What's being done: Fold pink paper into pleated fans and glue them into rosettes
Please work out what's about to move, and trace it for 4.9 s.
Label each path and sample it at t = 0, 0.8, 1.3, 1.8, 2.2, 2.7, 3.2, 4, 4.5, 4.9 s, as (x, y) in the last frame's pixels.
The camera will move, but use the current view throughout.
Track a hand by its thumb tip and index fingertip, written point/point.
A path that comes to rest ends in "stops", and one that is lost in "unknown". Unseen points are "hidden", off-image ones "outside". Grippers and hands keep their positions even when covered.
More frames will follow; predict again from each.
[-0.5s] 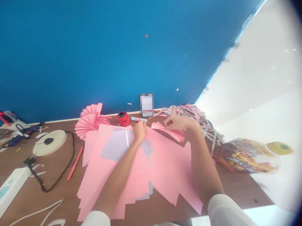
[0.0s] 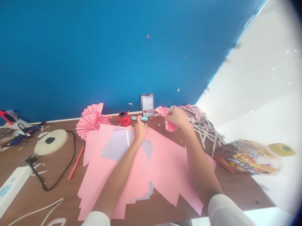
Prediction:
small pink pleated paper fan: (167, 118) (162, 116) (164, 116) (164, 116) (157, 120) (152, 122) (149, 125) (154, 130) stops
left hand: (146, 124)/(142, 117) (146, 119)/(148, 123) (146, 122)/(143, 114) (136, 120)/(136, 113) (152, 123)/(152, 117) (150, 121)/(148, 127) unknown
right hand: (169, 117)/(170, 120) (163, 115)/(164, 118) (166, 115)/(167, 118) (166, 115)/(166, 118) (159, 118)/(159, 121) (153, 120)/(155, 123) (154, 118)/(153, 116) (169, 109)/(165, 108) (166, 115)/(161, 115) (167, 115)/(162, 116)

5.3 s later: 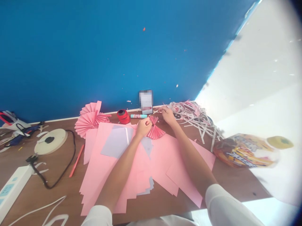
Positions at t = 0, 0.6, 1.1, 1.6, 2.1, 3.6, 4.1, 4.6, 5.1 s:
left hand: (149, 123)/(145, 125) (142, 122)/(146, 121) (154, 124)/(155, 128) (154, 122)/(156, 125) (155, 123)/(155, 124) (155, 120)/(155, 123) (156, 125)/(158, 126) (151, 119)/(153, 121) (152, 119)/(151, 123)
right hand: (163, 111)/(158, 111) (163, 111)/(160, 110) (166, 125)/(165, 126) (162, 124)/(163, 126) (161, 126)/(160, 127) (159, 118)/(163, 122) (159, 117)/(160, 120) (162, 109)/(162, 107) (154, 120)/(154, 121)

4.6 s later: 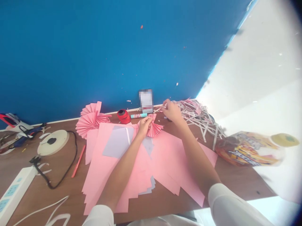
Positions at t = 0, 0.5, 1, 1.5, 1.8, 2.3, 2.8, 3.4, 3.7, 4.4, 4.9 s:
right hand: (163, 108)/(163, 106) (155, 119)/(155, 120) (157, 118)/(156, 119) (156, 119)/(157, 121) (159, 122)/(161, 123) (161, 125)/(165, 125) (159, 120)/(158, 121) (164, 112)/(160, 110) (157, 122)/(158, 123) (159, 122)/(161, 123) (159, 115)/(156, 116)

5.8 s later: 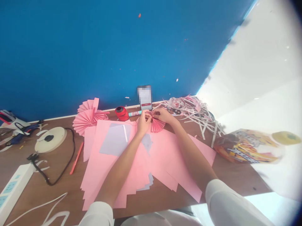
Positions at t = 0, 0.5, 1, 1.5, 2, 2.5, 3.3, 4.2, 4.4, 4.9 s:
left hand: (151, 117)/(150, 112) (151, 117)/(151, 113) (151, 118)/(150, 114) (151, 118)/(149, 116) (151, 117)/(150, 115) (150, 117)/(150, 113) (151, 117)/(150, 114) (156, 120)/(152, 118) (155, 118)/(153, 119) (152, 118)/(149, 117)

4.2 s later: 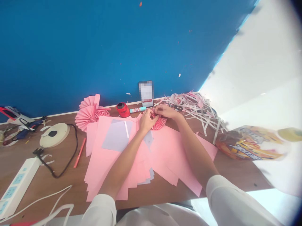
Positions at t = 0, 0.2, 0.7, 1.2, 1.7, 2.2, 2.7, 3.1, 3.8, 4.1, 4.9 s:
left hand: (158, 116)/(154, 115) (156, 115)/(154, 115) (153, 114)/(150, 114) (156, 120)/(152, 117) (157, 116)/(152, 120) (151, 116)/(151, 120) (146, 112)/(147, 116) (146, 109)/(145, 111) (154, 117)/(153, 115) (155, 117)/(154, 115) (155, 119)/(157, 119)

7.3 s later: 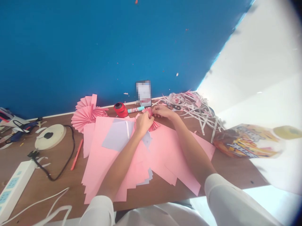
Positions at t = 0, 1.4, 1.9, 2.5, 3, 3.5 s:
left hand: (151, 117)/(150, 118) (148, 112)/(147, 113) (144, 116)/(143, 118) (140, 116)/(139, 115) (148, 116)/(148, 116) (132, 112)/(136, 111)

